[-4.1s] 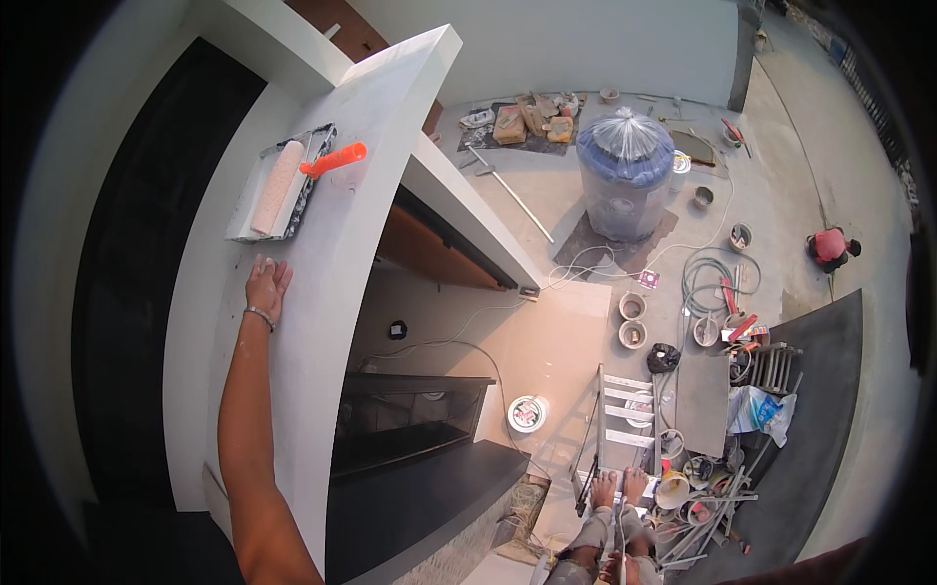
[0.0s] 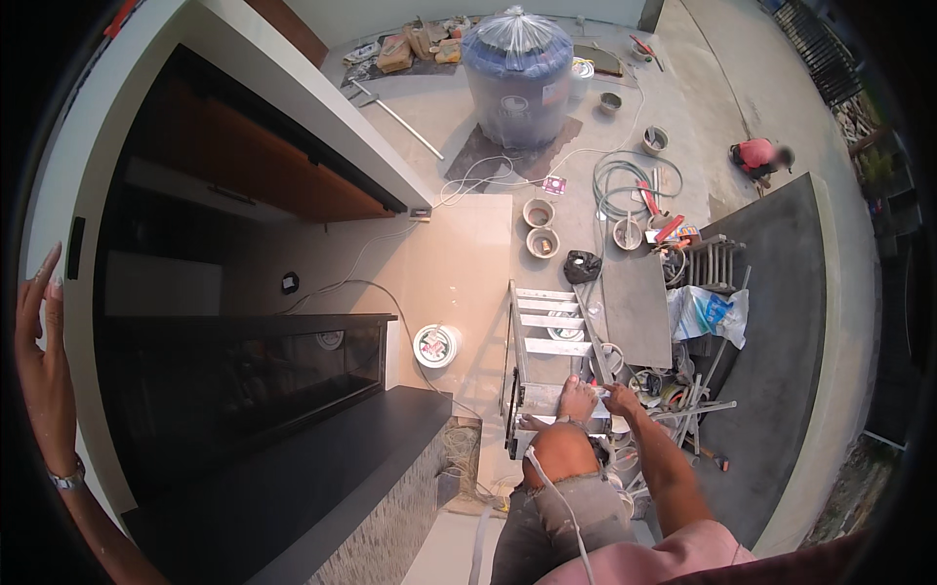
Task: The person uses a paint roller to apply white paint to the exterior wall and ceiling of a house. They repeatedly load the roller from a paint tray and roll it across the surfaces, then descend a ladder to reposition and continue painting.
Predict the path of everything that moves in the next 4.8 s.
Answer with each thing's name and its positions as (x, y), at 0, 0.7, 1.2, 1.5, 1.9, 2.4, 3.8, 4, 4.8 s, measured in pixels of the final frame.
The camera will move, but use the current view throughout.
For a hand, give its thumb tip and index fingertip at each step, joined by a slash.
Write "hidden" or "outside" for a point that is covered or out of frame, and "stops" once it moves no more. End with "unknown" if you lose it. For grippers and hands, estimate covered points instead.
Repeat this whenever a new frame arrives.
aluminium folding stepladder: (555, 377) (555, 377) (555, 377) (555, 377) (555, 377) (555, 377) (554, 381) (550, 385) (530, 400)
left hand: (69, 278)/(63, 242) (504, 405)/(502, 409) (502, 407)/(511, 421) (498, 414)/(508, 429) (520, 427)/(514, 425) (514, 433)/(512, 432) (518, 424)/(516, 425) (523, 424)/(520, 426) (540, 419)/(530, 409)
right hand: (600, 400)/(605, 385) (599, 381)/(604, 381) (603, 381)/(606, 383) (603, 386)/(606, 386) (606, 385)/(608, 385) (608, 388)/(609, 389) (598, 381)/(602, 376) (602, 380)/(606, 377) (616, 366)/(628, 366)

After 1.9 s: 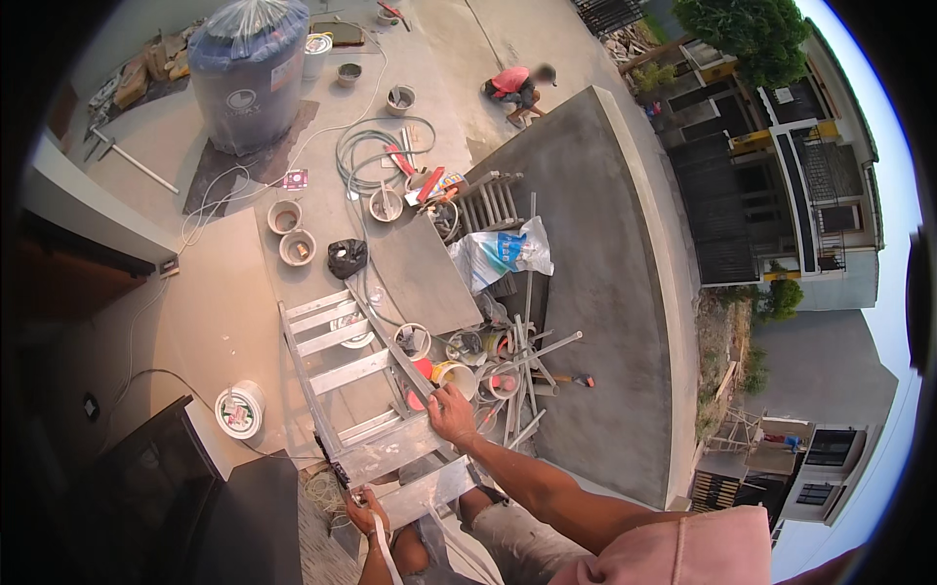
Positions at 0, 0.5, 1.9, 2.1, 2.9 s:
aluminium folding stepladder: (381, 424) (381, 424) (368, 431) (366, 438) (358, 457)
left hand: (365, 487)/(358, 486) (364, 495)/(362, 494) (362, 483)/(360, 484) (366, 481)/(365, 483) (381, 472)/(363, 465)
right hand: (432, 397)/(434, 396) (436, 400)/(437, 399) (420, 397)/(421, 390) (424, 394)/(426, 389) (432, 372)/(446, 363)

